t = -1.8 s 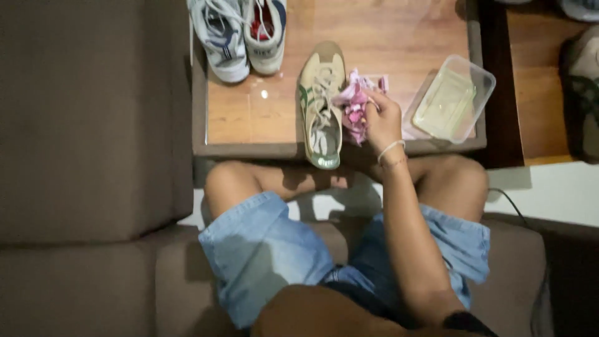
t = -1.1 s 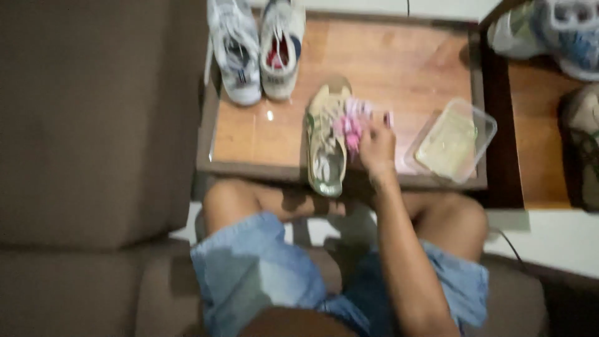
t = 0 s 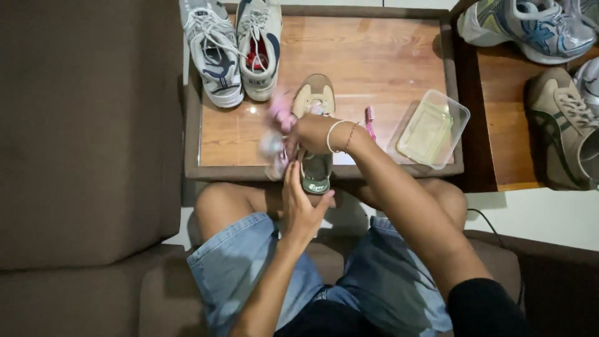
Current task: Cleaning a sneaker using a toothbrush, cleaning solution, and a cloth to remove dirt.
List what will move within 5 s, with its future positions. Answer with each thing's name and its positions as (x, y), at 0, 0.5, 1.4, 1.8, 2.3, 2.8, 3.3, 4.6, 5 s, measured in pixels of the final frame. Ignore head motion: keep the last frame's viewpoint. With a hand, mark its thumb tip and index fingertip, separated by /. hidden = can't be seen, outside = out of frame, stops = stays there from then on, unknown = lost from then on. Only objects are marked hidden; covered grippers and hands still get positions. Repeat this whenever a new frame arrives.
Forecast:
beige sneaker with green stripes: (314, 134) (308, 127) (310, 120) (307, 118) (310, 114) (306, 125) (301, 122) (307, 120) (312, 119)
pink patterned cloth: (279, 131) (340, 125) (346, 70) (343, 70) (301, 123) (304, 126) (314, 106) (328, 106) (345, 118)
pink toothbrush: (372, 133) (372, 133) (372, 133) (372, 133) (372, 133) (372, 133) (372, 133) (372, 133) (391, 133)
left hand: (332, 192)/(296, 162) (323, 166)/(305, 174) (305, 161)/(281, 146) (303, 161)/(280, 147) (299, 158)/(288, 156) (274, 134)/(264, 136) (271, 137)/(270, 138) (282, 147)/(275, 150) (292, 150)/(284, 149)
right hand: (300, 142)/(288, 152) (347, 140)/(335, 123) (351, 77)/(349, 62) (345, 86)/(339, 73) (319, 143)/(307, 132) (316, 136)/(309, 130) (315, 116)/(310, 107) (335, 131)/(338, 95) (374, 153)/(383, 144)

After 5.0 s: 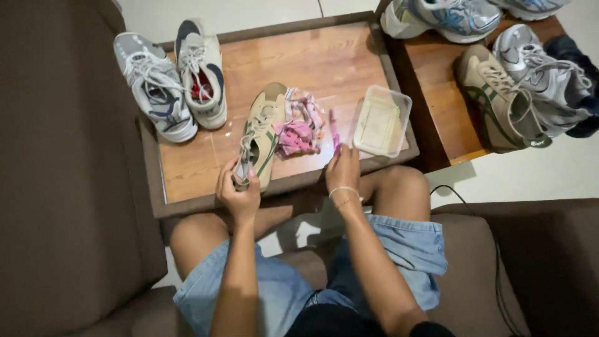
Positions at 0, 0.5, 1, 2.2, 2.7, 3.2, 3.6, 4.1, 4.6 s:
beige sneaker with green stripes: (261, 137) (259, 138) (263, 135) (263, 135) (262, 135) (259, 137) (253, 137) (256, 149) (263, 153)
pink patterned cloth: (300, 127) (300, 127) (300, 127) (300, 127) (300, 127) (293, 116) (270, 113) (262, 125) (278, 113)
pink toothbrush: (335, 136) (329, 128) (330, 144) (338, 125) (347, 129) (344, 137) stops
left hand: (251, 168)/(244, 168) (251, 168)/(241, 162) (256, 169)/(246, 175) (249, 168)/(239, 186) (251, 168)/(240, 185) (245, 170)/(235, 181) (228, 161)/(222, 167) (216, 163)/(216, 151) (248, 179)/(249, 169)
right hand: (335, 155)/(341, 145) (329, 145)/(337, 140) (327, 147)/(331, 142) (337, 144)/(341, 142) (347, 150)/(351, 138) (288, 139)/(289, 101) (264, 141)/(262, 138) (271, 147)/(255, 138) (278, 134)/(273, 142)

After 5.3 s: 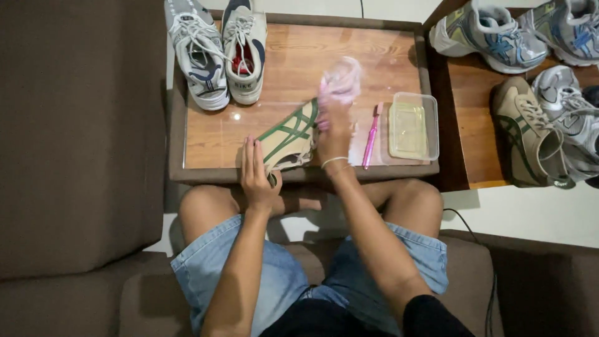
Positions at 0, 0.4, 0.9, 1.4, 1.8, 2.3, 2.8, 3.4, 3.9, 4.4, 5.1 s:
beige sneaker with green stripes: (292, 137) (292, 136) (291, 128) (292, 127) (293, 120) (286, 132) (291, 124) (321, 136) (323, 112) (314, 118) (309, 109)
pink patterned cloth: (337, 89) (329, 92) (288, 121) (329, 91) (334, 100) (306, 108) (310, 101) (358, 97) (331, 97) (319, 89) (311, 91)
left hand: (268, 161)/(259, 140) (268, 164)/(257, 142) (250, 152)/(248, 137) (287, 153)/(245, 123) (266, 133)/(262, 143) (268, 138)/(267, 144) (274, 136)/(264, 150) (320, 129)/(304, 131) (301, 118)/(293, 99) (303, 108)/(301, 94) (310, 89)/(309, 87)
right hand: (313, 121)/(322, 100) (315, 124)/(312, 112) (303, 133)/(297, 126) (333, 120)/(321, 112) (331, 123)/(329, 98) (301, 133)/(287, 121) (318, 131)/(304, 116) (334, 98)/(332, 82) (322, 114)/(313, 103) (325, 111)/(314, 99) (309, 106)/(295, 96)

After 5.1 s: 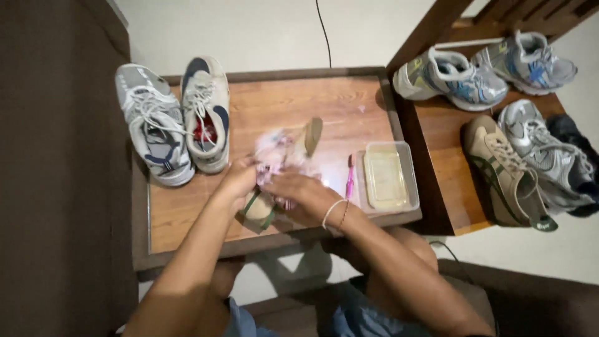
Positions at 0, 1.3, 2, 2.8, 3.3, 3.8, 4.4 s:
beige sneaker with green stripes: (279, 180) (294, 177) (291, 183) (292, 180) (292, 180) (294, 178) (289, 189)
pink patterned cloth: (279, 163) (283, 160) (297, 155) (297, 154) (289, 154) (328, 129) (302, 159)
left hand: (277, 162)/(277, 155) (281, 163)/(282, 156) (277, 149)/(279, 155) (283, 153)/(285, 153) (274, 148)/(279, 153) stops
right hand: (277, 182)/(262, 173) (293, 187)/(274, 176) (289, 182)/(278, 172) (306, 172)/(293, 160) (293, 171)/(281, 159) (329, 154)/(318, 133) (301, 181)/(286, 170)

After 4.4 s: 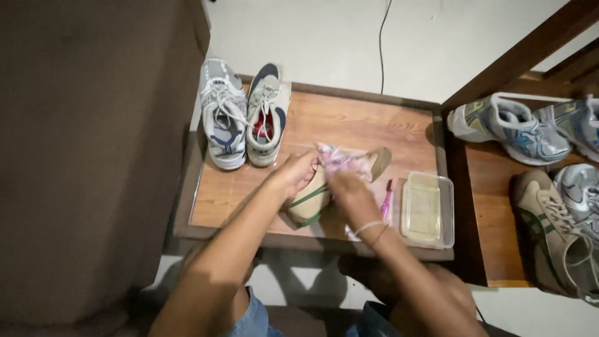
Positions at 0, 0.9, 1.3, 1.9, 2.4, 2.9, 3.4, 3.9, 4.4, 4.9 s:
beige sneaker with green stripes: (326, 189) (333, 165) (333, 164) (340, 158) (340, 158) (340, 158) (340, 158) (334, 159) (341, 160) (336, 155)
pink patterned cloth: (343, 165) (347, 146) (353, 148) (350, 151) (355, 160) (345, 155) (346, 162) (360, 141) (369, 136) (319, 157)
left hand: (322, 150)/(324, 158) (339, 184)/(339, 169) (344, 185)/(336, 163) (346, 157)/(340, 127) (340, 162)/(344, 140) (347, 153)/(334, 136) (338, 164)/(333, 144) (310, 183)/(310, 179) (330, 179)/(320, 185) (316, 181)/(315, 184)
right hand: (338, 186)/(326, 172) (361, 169)/(348, 148) (369, 159)/(357, 147) (351, 154)/(361, 122) (343, 168)/(350, 140) (365, 146)/(368, 123) (348, 167)/(348, 158) (359, 157)/(350, 146) (368, 152)/(362, 138) (335, 167)/(319, 156)

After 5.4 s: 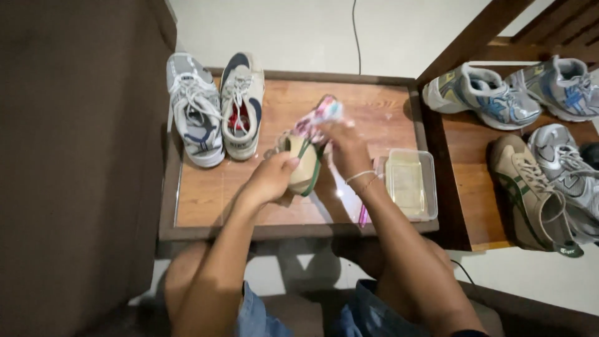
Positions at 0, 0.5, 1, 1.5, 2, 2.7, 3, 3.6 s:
beige sneaker with green stripes: (306, 152) (306, 151) (303, 157) (302, 160) (304, 150) (301, 145) (301, 147) (314, 162)
pink patterned cloth: (319, 119) (301, 158) (326, 125) (325, 129) (297, 151) (294, 158) (307, 154) (334, 145)
left hand: (299, 162)/(300, 167) (293, 171)/(295, 178) (288, 170)/(288, 169) (286, 171)/(287, 174) (282, 164)/(286, 172) (281, 160)/(288, 168) (281, 158)/(288, 161) (295, 183)/(289, 188)
right hand: (330, 142)/(315, 131) (314, 165)/(296, 156) (338, 144)/(325, 132) (329, 147)/(319, 135) (312, 165)/(294, 153) (308, 169)/(291, 162) (318, 165)/(301, 156) (339, 154)/(325, 141)

